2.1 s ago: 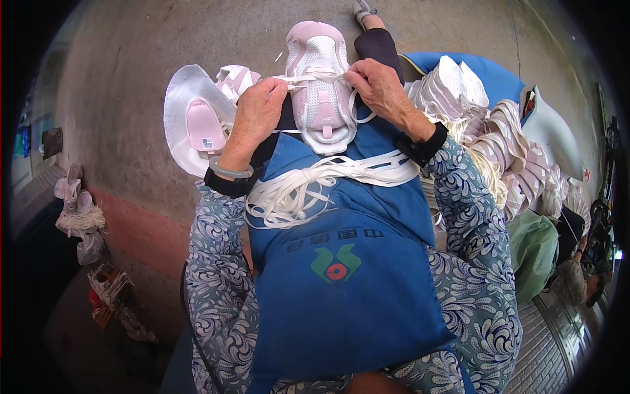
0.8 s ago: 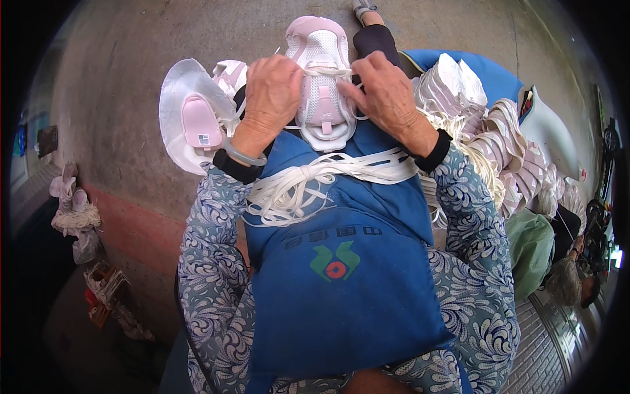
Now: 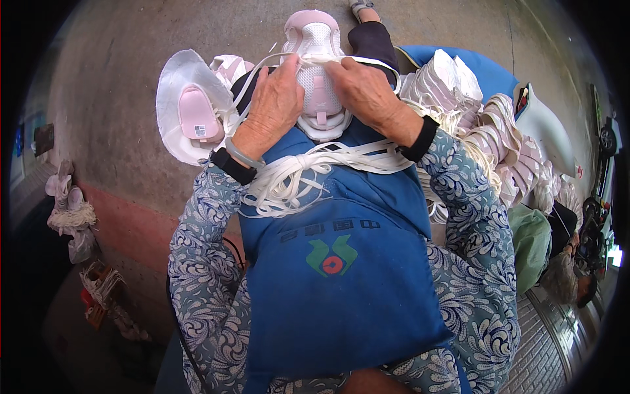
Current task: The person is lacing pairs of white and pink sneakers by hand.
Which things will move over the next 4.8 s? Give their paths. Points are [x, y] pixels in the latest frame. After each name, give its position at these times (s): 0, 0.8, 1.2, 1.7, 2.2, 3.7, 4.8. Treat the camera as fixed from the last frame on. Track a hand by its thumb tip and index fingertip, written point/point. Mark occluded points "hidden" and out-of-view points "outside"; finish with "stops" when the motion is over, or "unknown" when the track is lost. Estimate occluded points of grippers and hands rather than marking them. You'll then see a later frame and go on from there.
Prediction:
white and pink sneaker upper: [317, 77] [314, 77] [318, 75] [311, 77] [316, 70] [320, 77] [327, 61]
white flat shoelace: [315, 59] [298, 63] [296, 64] [310, 111] [337, 92] [339, 78] [329, 65]
left hand: [297, 84]/[297, 58] [291, 78]/[291, 62] [297, 75]/[292, 61] [325, 72]/[345, 92] [403, 166]/[399, 175] [306, 63]/[306, 80] [344, 99]/[347, 111]
right hand: [339, 83]/[336, 72] [312, 75]/[317, 71] [304, 70]/[312, 66] [348, 262]/[343, 257] [344, 97]/[352, 87] [368, 125]/[363, 139] [353, 71]/[357, 65]

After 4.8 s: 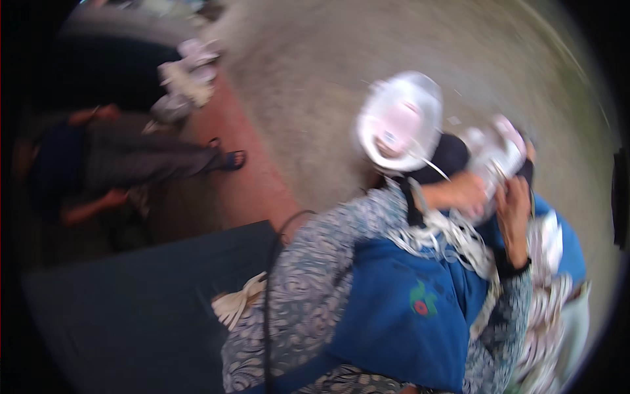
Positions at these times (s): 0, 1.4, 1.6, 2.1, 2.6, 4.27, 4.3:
white and pink sneaker upper: [492, 165] [478, 170] [482, 170] [487, 175] [493, 171] [488, 159] [487, 159]
white flat shoelace: [492, 169] [485, 172] [491, 177] [492, 189] [490, 175] [485, 157] [486, 155]
left hand: [485, 199]/[480, 209] [465, 205]/[457, 213] [460, 226]/[452, 238] [459, 249]/[449, 259] [477, 181]/[477, 190] [465, 177]/[456, 158] [463, 174]/[456, 156]
right hand: [503, 186]/[507, 184] [494, 178]/[498, 175] [493, 188]/[503, 176] [485, 207]/[480, 204] [456, 218]/[462, 197] [482, 195]/[492, 198] [481, 195]/[491, 196]

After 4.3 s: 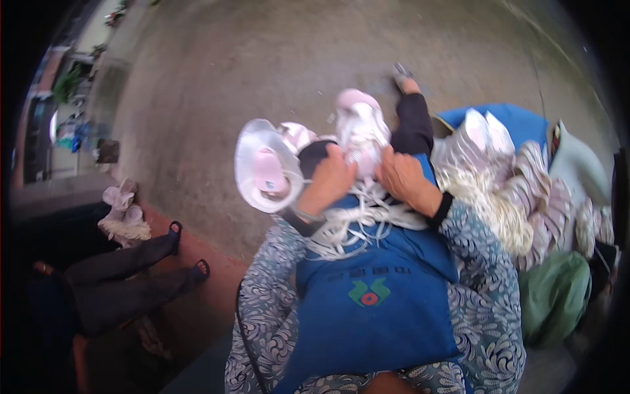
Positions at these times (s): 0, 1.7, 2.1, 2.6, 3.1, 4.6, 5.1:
white and pink sneaker upper: [361, 136] [363, 145] [362, 150] stops
white flat shoelace: [361, 132] [365, 150] [359, 146] [356, 141] [361, 142] stops
left hand: [353, 162]/[338, 154] [351, 159]/[344, 154] [276, 152]/[278, 164] [189, 187]/[193, 179] [331, 146]/[331, 139] [331, 147]/[325, 151] [334, 152]/[338, 148]
right hand: [381, 165]/[391, 159] [394, 162]/[401, 161] [428, 132]/[423, 136] [466, 131]/[463, 129] [400, 135]/[397, 127] [417, 166]/[410, 160] [403, 192]/[409, 186]

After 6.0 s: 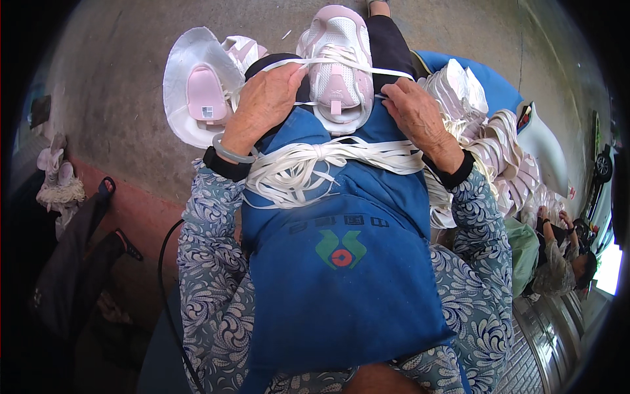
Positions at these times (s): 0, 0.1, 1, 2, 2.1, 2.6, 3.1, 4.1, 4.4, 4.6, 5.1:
white and pink sneaker upper: [338, 71] [338, 71] [338, 71] [338, 71] [338, 74] [335, 62] [342, 67] [338, 66] [338, 56] [336, 62] [340, 63]
left hand: [303, 71]/[298, 75] [303, 71]/[298, 74] [305, 62]/[299, 61] [313, 61]/[311, 60] [316, 66]/[312, 60] [316, 74]/[310, 48] [322, 77]/[325, 61] [321, 78]/[319, 55] [318, 80]/[310, 48] [312, 78]/[308, 54] [312, 71]/[311, 60]
right hand: [390, 101]/[391, 95] [389, 100]/[389, 94] [371, 73]/[371, 69] [367, 71]/[366, 68] [366, 73]/[367, 74] [350, 89]/[368, 67] [365, 93]/[376, 80] [351, 75]/[355, 73] [333, 92]/[331, 85] [325, 152]/[323, 147] [328, 79]/[333, 73]

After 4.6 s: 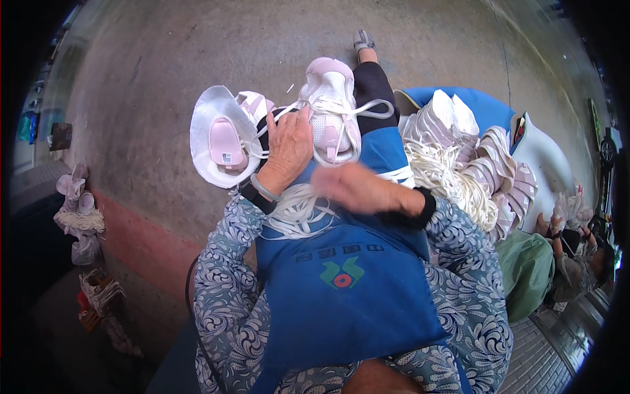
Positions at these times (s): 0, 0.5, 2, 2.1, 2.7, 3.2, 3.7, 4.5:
left hand: [312, 128]/[307, 107] [311, 122]/[310, 112] [313, 136]/[315, 132] [315, 131]/[317, 129] [319, 125]/[320, 118] [325, 123]/[325, 111] stops
right hand: [323, 190]/[322, 187] [324, 128]/[329, 122] [354, 123]/[351, 119] [347, 123]/[347, 119] [349, 125]/[351, 119] [349, 119]/[347, 119] [348, 118]/[346, 114] [342, 114]/[340, 108]

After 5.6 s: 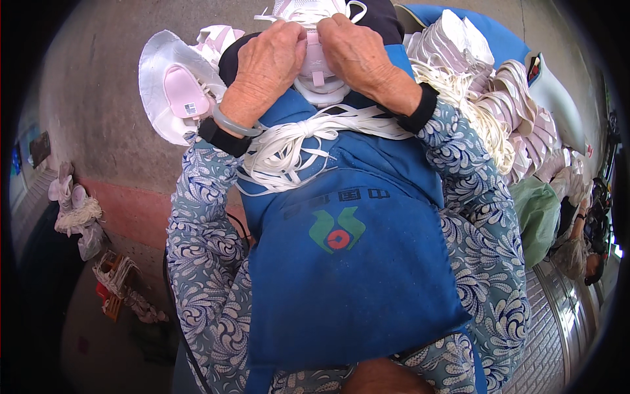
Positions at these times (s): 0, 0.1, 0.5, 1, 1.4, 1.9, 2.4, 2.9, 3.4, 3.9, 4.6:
white flat shoelace: [311, 21] [310, 21] [311, 24] [292, 61] [297, 54] [293, 41] [298, 34] [305, 33] [300, 33] [293, 44] [283, 43]
left hand: [303, 40]/[299, 32] [302, 42]/[298, 33] [299, 39]/[292, 34] [266, 50]/[274, 67] [286, 56]/[288, 74] [240, 71]/[237, 78] [279, 43]/[271, 35] [286, 61]/[272, 67] [282, 55]/[270, 69] [314, 103]/[297, 106] [194, 55]/[209, 69]
right hand: [324, 43]/[330, 34] [324, 41]/[329, 35] [330, 28]/[334, 20] [242, 148]/[255, 136] [217, 252]/[230, 235] [314, 84]/[303, 71] [325, 45]/[325, 37] [338, 37]/[344, 27] [326, 38]/[329, 27] [295, 39]/[294, 31] [564, 99]/[535, 118]

